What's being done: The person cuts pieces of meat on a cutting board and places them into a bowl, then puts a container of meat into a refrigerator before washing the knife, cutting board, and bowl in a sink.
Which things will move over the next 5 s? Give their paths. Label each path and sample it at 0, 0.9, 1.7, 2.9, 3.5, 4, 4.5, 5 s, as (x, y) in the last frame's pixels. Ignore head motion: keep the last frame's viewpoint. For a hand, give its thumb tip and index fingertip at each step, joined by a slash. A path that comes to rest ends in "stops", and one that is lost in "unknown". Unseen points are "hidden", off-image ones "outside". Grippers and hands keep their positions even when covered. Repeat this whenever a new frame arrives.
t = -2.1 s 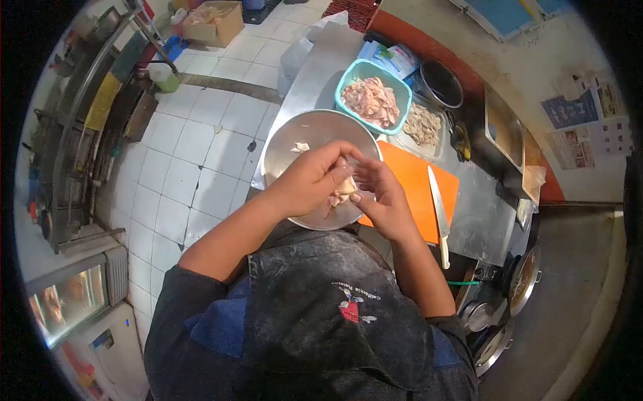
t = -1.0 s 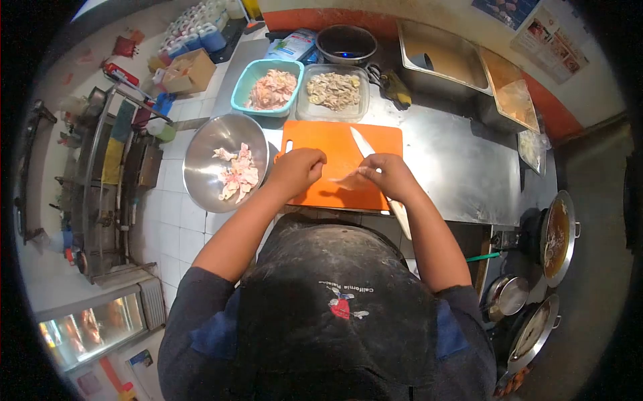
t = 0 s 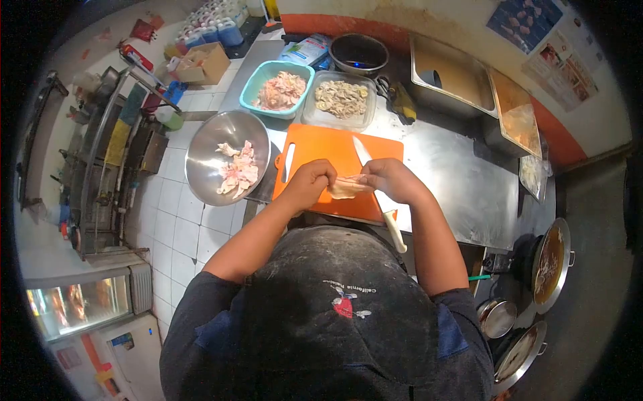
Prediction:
large knife with white handle: (382, 197) (380, 187) (353, 187) (401, 225) (378, 183) (367, 168) (360, 154) (360, 154)
thin pink piece of chicken skin: hidden hidden hidden hidden (232, 144) (282, 144) (344, 168) (342, 178)
left hand: (325, 179)/(329, 180) (323, 207)/(325, 195) (337, 185)/(335, 181) (249, 99)/(236, 85) (233, 146)/(231, 144) (275, 137)/(282, 125) (337, 173)/(339, 157) (342, 167)/(341, 163)
right hand: (359, 179)/(367, 182) (390, 218)/(390, 204) (375, 204)/(377, 204) (411, 262)/(417, 259) (393, 212)/(397, 208) (351, 190)/(361, 169) (353, 173)/(351, 170) (341, 192)/(351, 175)

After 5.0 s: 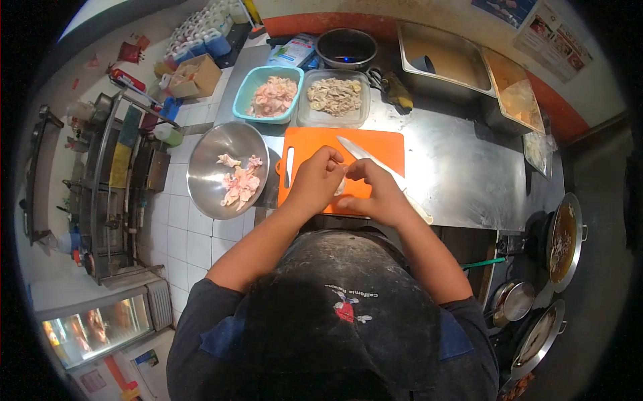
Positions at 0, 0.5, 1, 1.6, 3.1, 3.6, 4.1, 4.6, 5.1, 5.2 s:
large knife with white handle: (386, 173) (386, 173) (375, 166) (352, 185) (403, 222) (392, 210) (387, 177) (370, 155) stops
small yellowish piece of chicken skin: (227, 160) (227, 160) (227, 160) (227, 160) hidden hidden hidden (325, 164) (345, 186) (348, 185)
left hand: (341, 167)/(340, 163) (333, 191)/(335, 182) (332, 205)/(331, 192) (345, 187)/(341, 184) (241, 112)/(229, 97) (229, 160)/(232, 156) (229, 168)/(232, 164) (322, 162)/(323, 151) (329, 186)/(334, 171) (330, 183)/(336, 170)
right hand: (342, 193)/(351, 175) (372, 174)/(363, 175) (380, 183)/(381, 175) (374, 208)/(377, 207) (420, 255)/(426, 247) (413, 240)/(418, 235) (406, 207)/(410, 203) (345, 185)/(353, 167) (365, 183)/(362, 183) (370, 177)/(366, 177)

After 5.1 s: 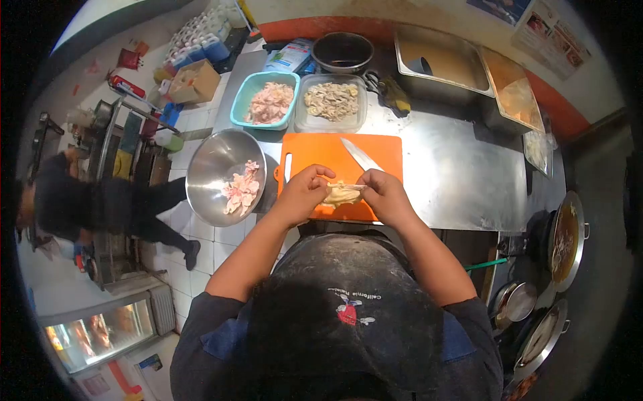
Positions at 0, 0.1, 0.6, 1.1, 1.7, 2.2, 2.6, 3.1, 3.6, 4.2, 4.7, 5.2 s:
large knife with white handle: (369, 163) (369, 163) (374, 170) (361, 192) (360, 201) (407, 225) (409, 230) (391, 218) (379, 182) (356, 171) stops
wide pink piece of chicken skin: hidden hidden hidden hidden hidden hidden hidden (255, 170) (251, 146) (341, 185) (353, 193) (339, 181)
left hand: (326, 192)/(331, 177) (327, 190)/(333, 177) (335, 213)/(336, 201) (341, 197)/(336, 191) (341, 197)/(337, 194) (350, 190)/(351, 183) (246, 124)/(235, 111) (254, 175)/(250, 167) (252, 150)/(252, 143) (312, 182)/(311, 181) (354, 204)/(353, 191) (323, 196)/(324, 191)
right hand: (362, 189)/(359, 189) (367, 183)/(363, 183) (383, 185)/(379, 177) (385, 220)/(385, 216) (384, 227)/(384, 226) (421, 262)/(428, 259) (423, 262)/(429, 259) (410, 248)/(417, 244) (390, 201)/(395, 194) (365, 181)/(366, 182) (356, 189)/(362, 193) (363, 180)/(365, 178)

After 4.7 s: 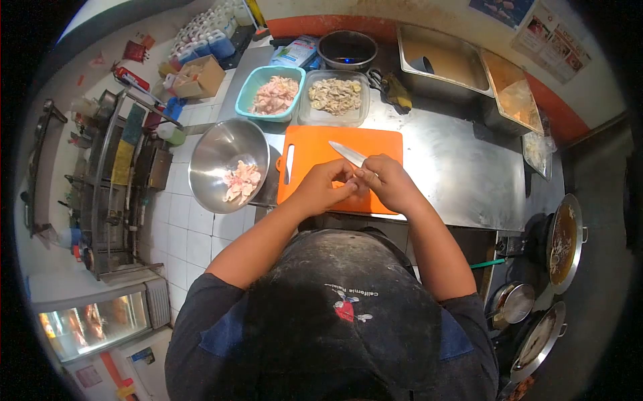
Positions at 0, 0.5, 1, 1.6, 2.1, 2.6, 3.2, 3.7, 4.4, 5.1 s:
large knife with white handle: (358, 159) (358, 159) (371, 174) (334, 174) (410, 222) (413, 231) (391, 186) (370, 166) (305, 160) (305, 160)
wide pink piece of chicken skin: (354, 179) (340, 172) (340, 176) (343, 173) (346, 175) (305, 131) hidden hidden hidden hidden
pale pink piece of chicken skin: hidden hidden hidden hidden hidden hidden hidden (242, 171) (215, 169) (202, 166)
left hand: (355, 190)/(354, 179) (324, 186)/(325, 181) (338, 190)/(328, 176) (334, 186)/(332, 184) (342, 175)/(341, 167) (308, 130)/(309, 117) (253, 176)/(253, 161) (236, 173)/(240, 167) (213, 168)/(216, 157) (205, 165)/(205, 158)
right hand: (357, 175)/(363, 180) (364, 171)/(365, 169) (397, 203)/(397, 195) (364, 196)/(367, 195) (425, 254)/(431, 250) (422, 260)/(429, 257) (404, 217)/(410, 209) (377, 193)/(387, 186) (218, 157)/(224, 157) (204, 164)/(213, 166)

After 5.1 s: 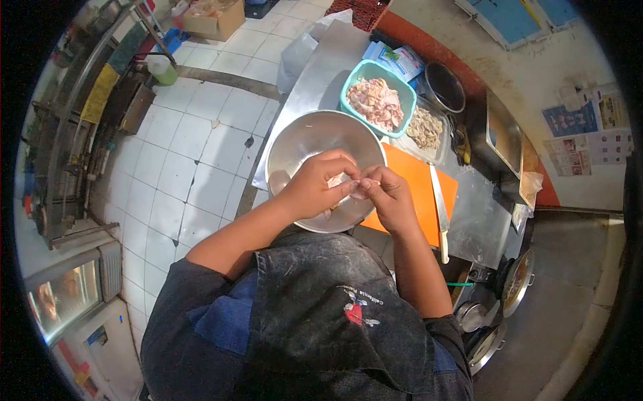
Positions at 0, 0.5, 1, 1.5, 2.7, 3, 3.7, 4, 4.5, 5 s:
large knife with white handle: (441, 213) (441, 213) (443, 203) (461, 224) (442, 251) (438, 230) (460, 266) (460, 268) (459, 264) (458, 253)
pale pink piece of chicken skin: (344, 184) (340, 179) (408, 203) (443, 216) (429, 213) (429, 212) (441, 217) (426, 219) (428, 132) hidden
left hand: (352, 185)/(355, 176) (334, 158)/(342, 151) (369, 188)/(377, 186) (446, 218)/(443, 209) (420, 220)/(418, 218) (420, 222)/(419, 220) (438, 215)/(446, 203) (424, 217)/(427, 216) (429, 134)/(433, 125) (340, 181)/(342, 158)
right hand: (355, 186)/(368, 194) (357, 180)/(363, 180) (432, 212)/(446, 202) (454, 243)/(458, 236) (445, 279)/(445, 278) (436, 249)/(434, 248) (455, 288)/(458, 286) (452, 291)/(455, 289) (452, 286)/(454, 285) (453, 277)/(456, 275)

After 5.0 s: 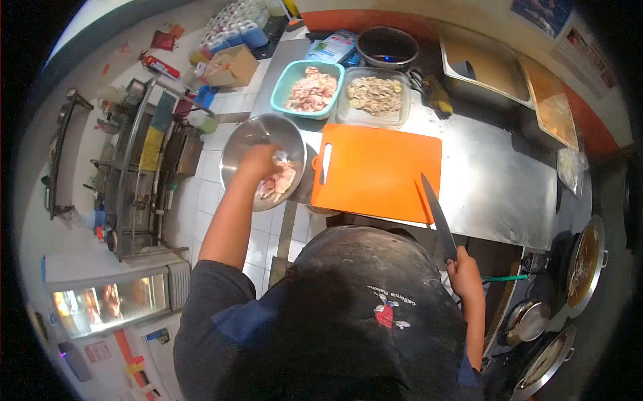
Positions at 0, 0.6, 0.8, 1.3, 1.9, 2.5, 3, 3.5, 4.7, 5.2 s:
large knife with white handle: (442, 226) (426, 196) (415, 180) (420, 188) (420, 188) (420, 188) (420, 188) (420, 188) (385, 190) (377, 186)
long strip of chicken skin: hidden (255, 147) (260, 140) (372, 161) (390, 175) (374, 171) (369, 164) (378, 153) (401, 170) (398, 171)
left hand: (278, 168)/(278, 149) (249, 140)/(251, 140) (250, 130)/(253, 124) (358, 150)/(363, 147) (387, 177)/(386, 177) (338, 145)/(344, 151) (373, 145)/(363, 148) (353, 155)/(353, 146) (364, 184)/(363, 179) (361, 183)/(359, 181)
right hand: (449, 262)/(456, 259) (443, 226)/(449, 222) (434, 207)/(439, 201) (383, 173)/(391, 167) (398, 181)/(404, 171) (425, 189)/(428, 185) (358, 186)/(368, 174) (417, 159)/(414, 154) (396, 217)/(401, 216) (395, 212)/(396, 213)

